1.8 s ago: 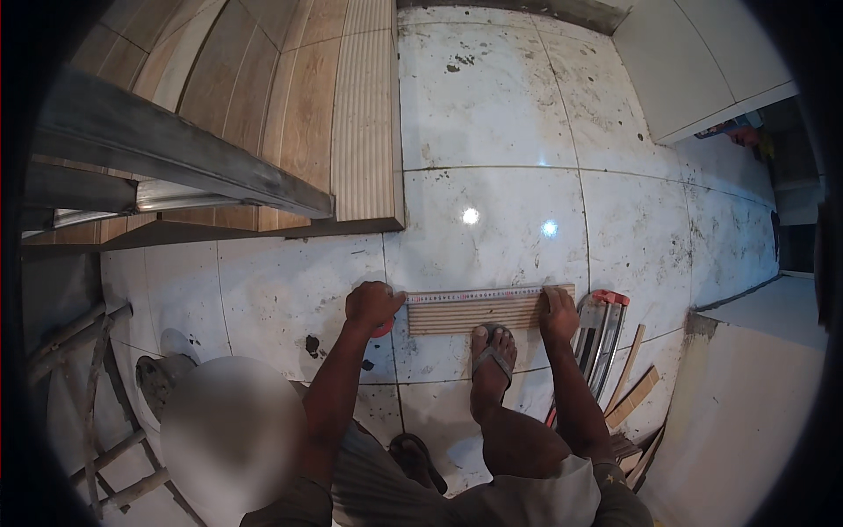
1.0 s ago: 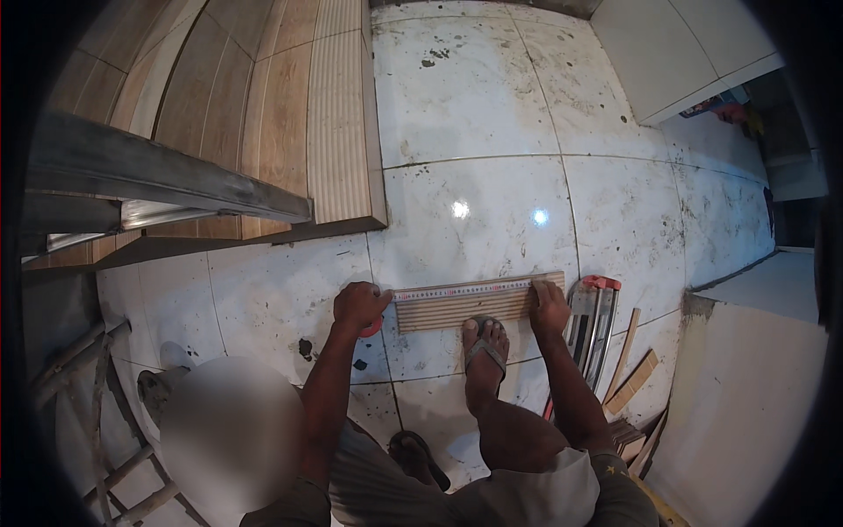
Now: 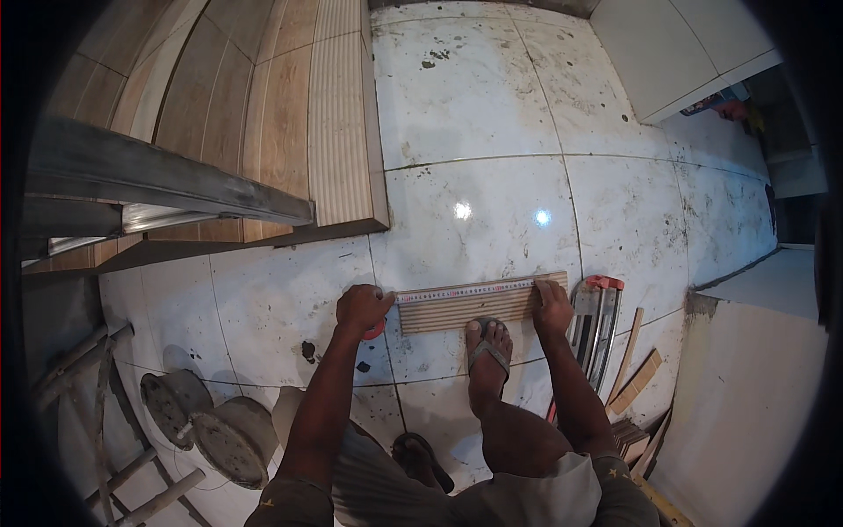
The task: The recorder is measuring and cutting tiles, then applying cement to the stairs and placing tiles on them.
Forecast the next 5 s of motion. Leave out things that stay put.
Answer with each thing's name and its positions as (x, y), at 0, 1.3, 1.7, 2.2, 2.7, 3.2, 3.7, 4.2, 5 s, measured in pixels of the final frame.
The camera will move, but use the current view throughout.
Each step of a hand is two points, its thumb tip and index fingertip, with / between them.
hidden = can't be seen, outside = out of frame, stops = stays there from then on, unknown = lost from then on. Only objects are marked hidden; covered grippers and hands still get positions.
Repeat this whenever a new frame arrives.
red tape measure: (374, 329) (371, 349) (416, 378) (404, 371) (419, 367) (431, 364) (434, 341) (412, 343) (430, 364)
long ribbed wood-look tile: (482, 304) (482, 304) (482, 304) (482, 304) (485, 300) (489, 261) (514, 230) (501, 284) (498, 286)
left hand: (394, 297)/(379, 306) (410, 325)/(390, 324) (459, 362)/(441, 352) (438, 356)/(418, 348) (445, 336)/(437, 343) (446, 336)/(437, 313) (432, 299)/(434, 296) (425, 309)/(412, 319) (464, 357)/(453, 291)
right hand: (541, 298)/(539, 280) (536, 306)/(535, 297) (469, 352)/(468, 345) (477, 332)/(478, 323) (495, 298)/(507, 278) (507, 268)/(512, 259) (525, 242)/(525, 230) (507, 300)/(505, 306) (471, 337)/(467, 328)

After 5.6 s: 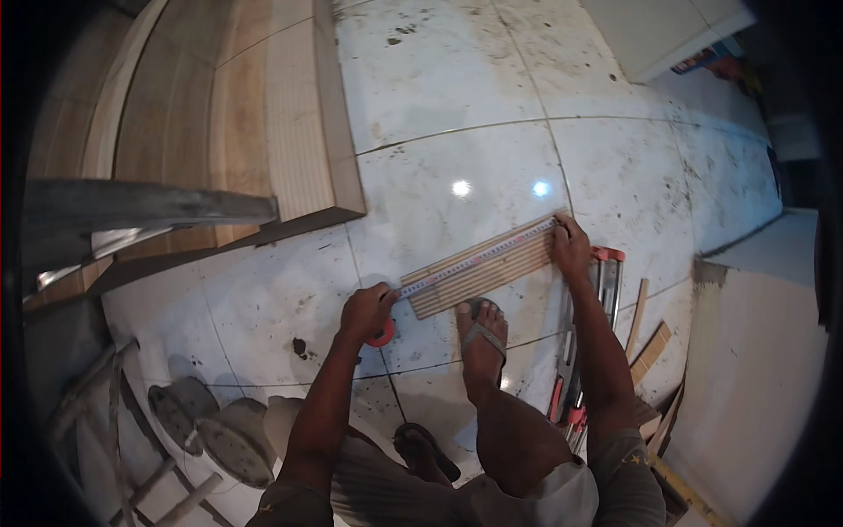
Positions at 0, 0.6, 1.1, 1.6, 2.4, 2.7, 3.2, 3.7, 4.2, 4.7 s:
right hand: (558, 226)/(557, 214) (551, 231)/(550, 219) (543, 234)/(541, 224) (543, 234)/(542, 223) (543, 235)/(542, 224) (542, 238)/(541, 227) stops

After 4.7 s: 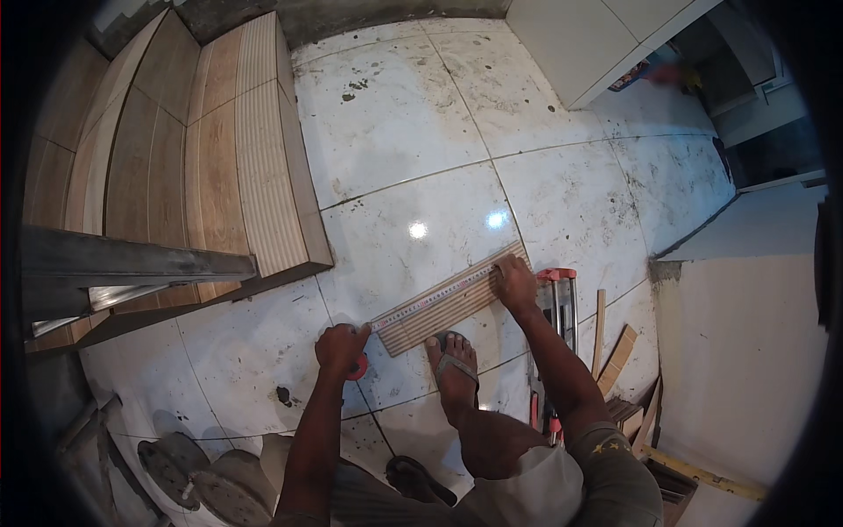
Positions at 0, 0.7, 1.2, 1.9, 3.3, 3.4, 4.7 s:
red tape measure: (356, 368) (343, 350) (334, 337) stops
long ribbed wood-look tile: (450, 299) (450, 299) (456, 291) (461, 340) (506, 323) stops
manual tile cutter: (553, 347) (553, 347) (553, 347) (562, 368) stops
left hand: (368, 327)/(354, 340) (378, 338)/(342, 302) (456, 321)/(447, 277) (441, 369)/(450, 328) (496, 355)/(520, 315) stops
right hand: (500, 274)/(498, 262) (471, 332)/(472, 322) (531, 363)/(533, 356) (574, 358)/(574, 354) (567, 319)/(564, 320) stops

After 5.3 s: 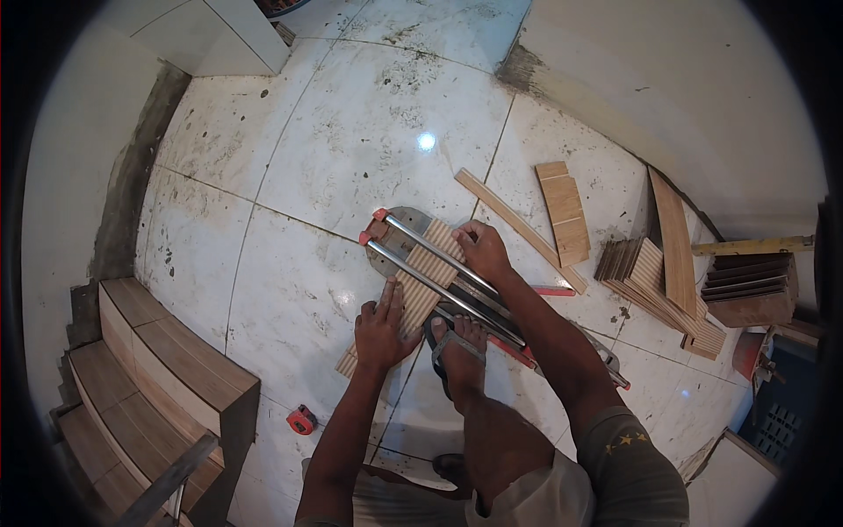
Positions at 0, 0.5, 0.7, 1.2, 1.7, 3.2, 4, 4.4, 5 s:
right hand: (457, 235)/(460, 237) (466, 236)/(471, 237) (533, 272)/(541, 267) (607, 378)/(615, 373) (606, 382)/(616, 383) (539, 343)/(543, 339) (525, 333)/(535, 331) (490, 307)/(505, 308) (485, 323)/(499, 305)

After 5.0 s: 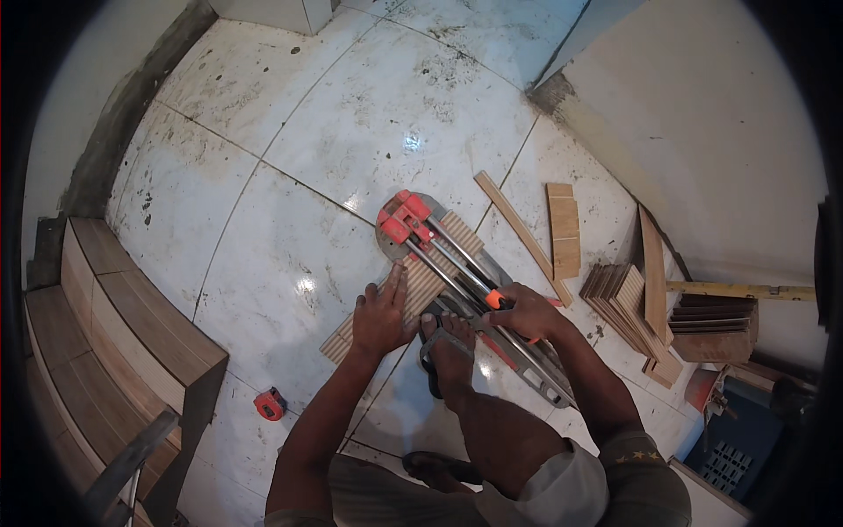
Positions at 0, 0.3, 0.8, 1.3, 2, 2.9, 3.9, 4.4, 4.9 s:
red tape measure: (270, 404) (270, 404) (270, 404) (270, 404) (270, 404) (259, 422) hidden hidden hidden
long ribbed wood-look tile: (403, 287) (399, 293) (400, 293) (398, 290) (341, 364) (259, 491) outside (48, 277) hidden
small ribbed tile offcut: hidden hidden (462, 234) (462, 234) (481, 226) (505, 257) (505, 257) hidden hidden
left hand: (418, 318)/(403, 271) (417, 319)/(403, 272) (418, 317)/(405, 271) (418, 318)/(406, 271) (359, 379)/(318, 338) (229, 503)/(250, 459) (139, 447)/(179, 407) unknown
right hand: (488, 320)/(498, 306) (495, 323)/(503, 311) (497, 321)/(502, 306) (557, 389)/(573, 386) (489, 234)/(500, 234) (276, 433)/(258, 419) (571, 366)/(568, 362) (471, 120)/(440, 133) unknown

